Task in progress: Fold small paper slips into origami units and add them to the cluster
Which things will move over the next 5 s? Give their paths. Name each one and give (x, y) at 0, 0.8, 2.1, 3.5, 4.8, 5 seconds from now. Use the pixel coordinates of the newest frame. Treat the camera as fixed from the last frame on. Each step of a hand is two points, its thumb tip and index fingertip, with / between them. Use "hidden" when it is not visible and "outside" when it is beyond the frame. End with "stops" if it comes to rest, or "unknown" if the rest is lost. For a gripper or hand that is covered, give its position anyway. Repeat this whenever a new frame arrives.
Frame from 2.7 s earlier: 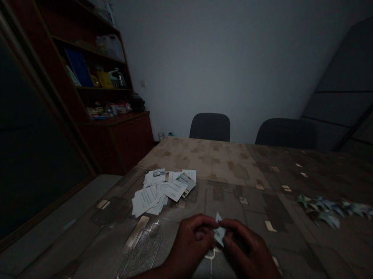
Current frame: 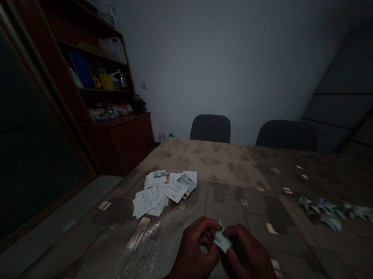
folded white paper slip: (222, 240) (221, 248) (224, 246) (223, 247) (223, 249) (223, 250)
left hand: (215, 246)/(222, 233) (215, 251)/(221, 239) (221, 237)/(223, 240) (225, 258)/(224, 242) (221, 254)/(228, 244) (222, 251)/(227, 244)
right hand: (230, 243)/(224, 241) (231, 251)/(224, 248) (230, 246)/(224, 241) stops

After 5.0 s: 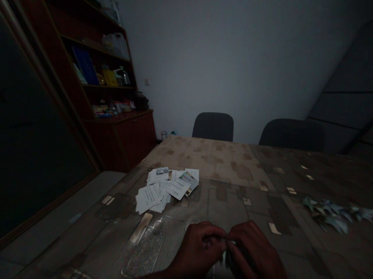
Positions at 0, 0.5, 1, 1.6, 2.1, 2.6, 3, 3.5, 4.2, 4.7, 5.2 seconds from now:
folded white paper slip: (226, 248) (225, 247) (227, 245) (224, 244) (224, 248) (222, 240) (224, 241) (224, 240) (223, 243) (223, 242) (225, 245)
left hand: (224, 249)/(229, 242) (220, 244)/(225, 245) (219, 244)/(224, 245) (220, 244)/(220, 240) (218, 245)/(221, 243) (217, 238)/(224, 234) (225, 242)/(220, 233) (224, 238)/(218, 232) (222, 242)/(218, 236) (223, 242)/(219, 235) (226, 245)/(220, 238)
right hand: (233, 243)/(226, 246) (232, 243)/(229, 250) (229, 247)/(230, 243) (228, 240)/(228, 241) (227, 232)/(231, 242) (228, 236)/(225, 239) (225, 235)/(229, 240) (230, 231)/(228, 238) (230, 235)/(227, 240) (229, 237)/(228, 238) (226, 236)/(229, 243)

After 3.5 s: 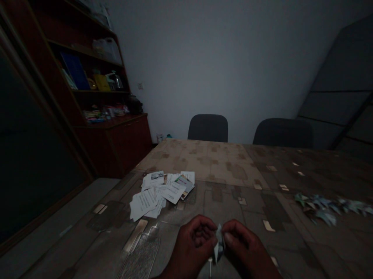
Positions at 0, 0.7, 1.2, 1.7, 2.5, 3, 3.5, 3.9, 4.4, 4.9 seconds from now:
left hand: (220, 240)/(214, 234) (218, 244)/(214, 238) (218, 244)/(215, 237) (222, 247)/(215, 240) (221, 254)/(216, 239) (221, 252)/(215, 238) (220, 259)/(215, 238) (227, 246)/(216, 233) (220, 235)/(215, 231) (220, 237)/(215, 231)
right hand: (225, 232)/(224, 240) (225, 236)/(223, 241) (225, 238)/(224, 240) (221, 238)/(225, 244) (223, 233)/(229, 246) (222, 235)/(227, 245) (229, 223)/(235, 240) (221, 236)/(227, 245) (223, 233)/(226, 241) (223, 232)/(227, 242)

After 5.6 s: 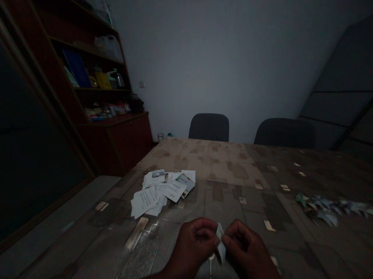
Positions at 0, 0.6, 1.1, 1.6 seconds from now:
left hand: (219, 243)/(217, 233) (221, 247)/(214, 229) (216, 258)/(217, 234) (218, 252)/(217, 231)
right hand: (221, 236)/(230, 245) (218, 241)/(224, 240) (223, 229)/(228, 238) (223, 230)/(226, 243)

